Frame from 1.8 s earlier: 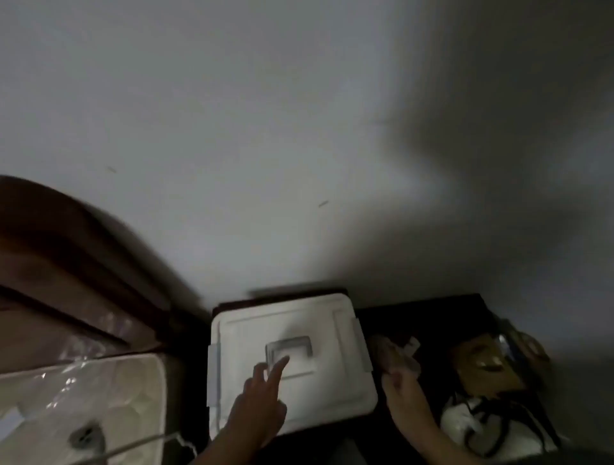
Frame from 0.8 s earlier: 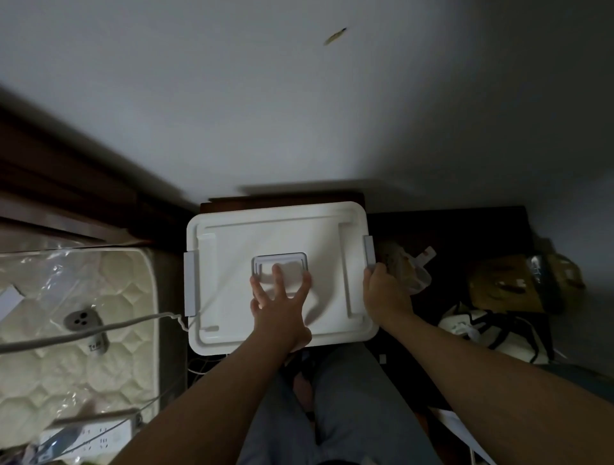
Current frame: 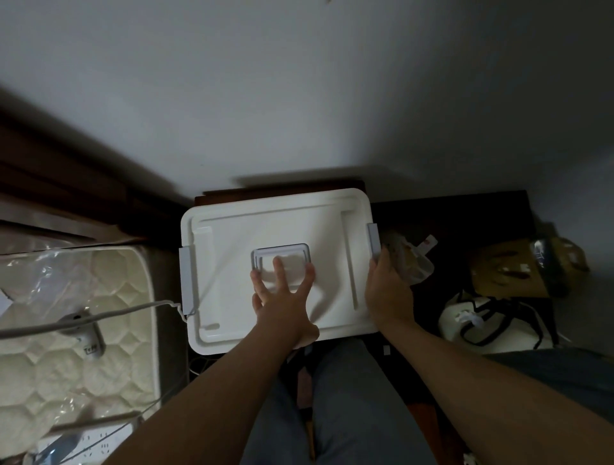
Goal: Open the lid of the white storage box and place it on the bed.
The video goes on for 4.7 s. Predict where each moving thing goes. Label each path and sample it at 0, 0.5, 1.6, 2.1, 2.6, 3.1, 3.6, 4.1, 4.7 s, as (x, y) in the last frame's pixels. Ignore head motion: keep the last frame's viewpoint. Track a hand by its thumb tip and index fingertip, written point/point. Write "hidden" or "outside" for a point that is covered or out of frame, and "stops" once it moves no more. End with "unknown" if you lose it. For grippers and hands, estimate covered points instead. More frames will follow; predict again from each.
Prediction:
white storage box lid with grey handle: (279, 269) (281, 270) (279, 264) (280, 268) (279, 271) (291, 260) (284, 280) (282, 289) (34, 409)
left hand: (307, 328)/(313, 264) (310, 330)/(310, 264) (186, 267)/(178, 258) (178, 273)/(182, 267) (201, 266)/(173, 250) (198, 289)/(187, 277) (222, 328)/(188, 327) (225, 342)/(187, 322) outside
right hand: (374, 260)/(388, 246) (392, 252)/(381, 261) (222, 320)/(230, 241) (225, 321)/(230, 242) (231, 283)/(234, 243) (265, 285)/(268, 254) (345, 300)/(376, 278) (352, 303)/(364, 287) (185, 420)/(185, 353)

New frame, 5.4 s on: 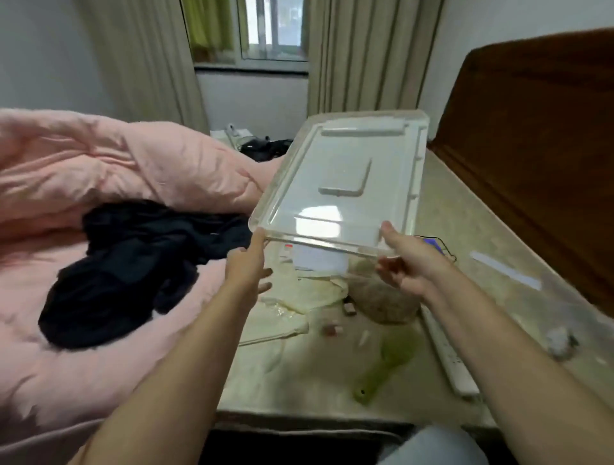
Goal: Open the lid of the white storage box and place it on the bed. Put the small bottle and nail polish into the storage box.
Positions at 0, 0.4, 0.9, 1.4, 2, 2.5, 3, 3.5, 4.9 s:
white storage box lid with grey handle: (343, 182) (255, 283) (252, 297) stops
pink nail polish bottle with white cap: hidden hidden (326, 322) (356, 325) (398, 330) outside hidden hidden hidden
small pale pink bottle with white cap: hidden hidden (329, 330) (355, 333) (391, 338) outside outside outside outside
left hand: (264, 231)/(259, 253) (222, 323)/(205, 315) (296, 305)/(298, 288) (338, 331)/(333, 322) (390, 327)/(393, 334) outside unknown
right hand: (378, 224)/(377, 243) (307, 321)/(309, 316) (376, 335)/(365, 324) (419, 366)/(405, 356) (420, 351)/(418, 345) outside unknown

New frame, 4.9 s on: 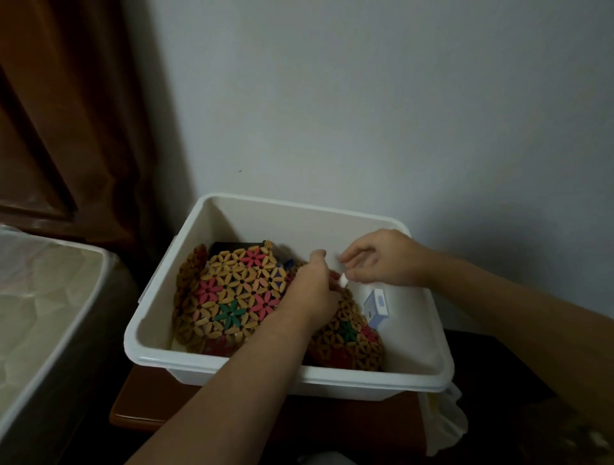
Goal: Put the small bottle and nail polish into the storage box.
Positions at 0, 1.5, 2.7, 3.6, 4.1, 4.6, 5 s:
small pale pink bottle with white cap: (342, 281) (367, 275) hidden hidden hidden hidden hidden
small clear bottle with white cap: hidden hidden hidden hidden outside hidden (111, 298)
left hand: (335, 291)/(322, 249) (339, 316)/(339, 304) unknown
right hand: (348, 277)/(342, 264) (370, 278)/(372, 261) unknown

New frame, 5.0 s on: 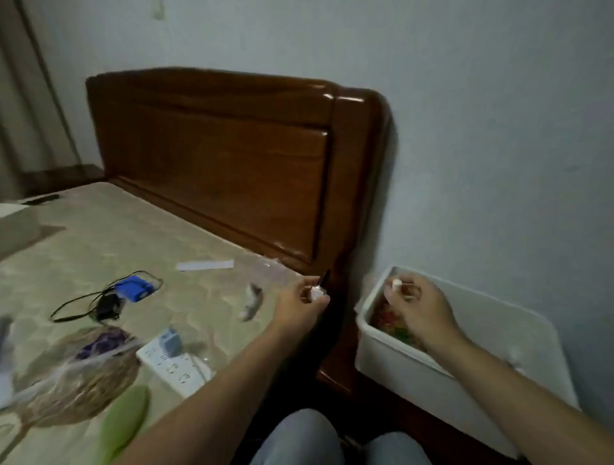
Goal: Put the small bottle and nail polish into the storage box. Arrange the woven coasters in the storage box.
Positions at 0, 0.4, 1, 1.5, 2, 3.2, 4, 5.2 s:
nail polish bottle with black cap: (319, 287) (472, 322) (480, 332) (481, 346) (480, 345) (511, 364) (508, 356) hidden
small clear bottle with white cap: (396, 287) (607, 351) (524, 340) (514, 359) (513, 359) hidden hidden hidden
woven flower-pattern coaster stack: (391, 324) (391, 324) (391, 324) (391, 324) (391, 324) (391, 324) (391, 324) (467, 351)
left hand: (328, 296)/(323, 282) (488, 333)/(480, 325) (490, 335)/(483, 326) (486, 344)/(479, 336) (486, 342)/(478, 335) (481, 368)/(476, 358) (490, 334)/(498, 331) (418, 314)/(431, 322)
right hand: (387, 288)/(388, 284) (587, 348)/(594, 351) (517, 341)/(524, 335) (522, 358)/(524, 352) (523, 354)/(523, 349) (516, 352)/(516, 347) (512, 352)/(509, 347) (487, 347)/(481, 337)

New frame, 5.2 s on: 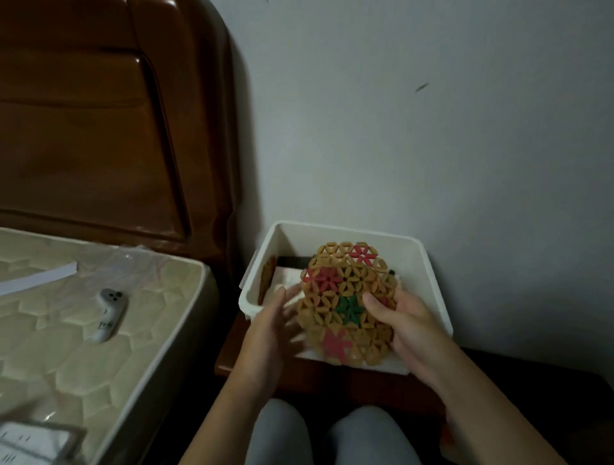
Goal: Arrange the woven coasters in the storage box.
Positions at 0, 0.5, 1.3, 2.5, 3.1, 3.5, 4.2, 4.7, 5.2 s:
woven flower-pattern coaster stack: (347, 304) (342, 461) (350, 454) (309, 364) (219, 280) (224, 285) (191, 301) (300, 429) (325, 451)
woven flower-pattern coaster: (267, 278) (267, 278) (267, 278) (267, 278) (273, 271) (272, 268) (280, 247) (345, 428) (336, 446)
left hand: (288, 286)/(308, 286) (293, 426)/(325, 427) (319, 448)/(354, 440) (295, 357)/(307, 343) (202, 276)/(208, 266) (208, 281)/(211, 271) (170, 297)/(176, 283) (304, 431)/(317, 411) (320, 464)/(321, 422)
right hand: (363, 299)/(357, 287) (361, 460)/(364, 442) (387, 419)/(385, 422) (346, 336)/(344, 311) (265, 289)/(267, 286) (256, 287)/(267, 284) (295, 234)/(288, 238) (380, 411)/(364, 401) (374, 423)/(364, 413)

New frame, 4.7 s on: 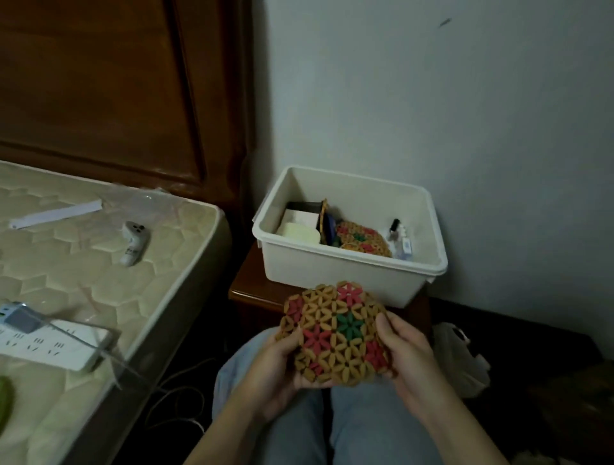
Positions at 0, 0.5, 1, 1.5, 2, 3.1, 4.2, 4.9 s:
woven flower-pattern coaster stack: (305, 331) (326, 349) (330, 348) (330, 320) (283, 217) (298, 337) (322, 355) (334, 208)
woven flower-pattern coaster: (343, 333) (335, 346) (332, 346) (332, 317) (284, 210) (305, 335) (323, 354) (336, 201)
woven flower-pattern coaster: (323, 221) (323, 221) (323, 221) (323, 221) (326, 216) (341, 343) (329, 351) (335, 217)
left hand: (309, 327)/(320, 316) (321, 350)/(323, 326) (317, 325)/(329, 321) (333, 311)/(333, 299) (274, 206)/(273, 193) (303, 331)/(308, 317) (322, 343)/(322, 316) (327, 198)/(326, 190)
right hand: (375, 317)/(362, 311) (370, 329)/(361, 321) (359, 332)/(366, 321) (365, 286)/(355, 280) (313, 206)/(325, 217) (377, 325)/(360, 316) (362, 327)/(360, 312) (392, 198)/(389, 195)

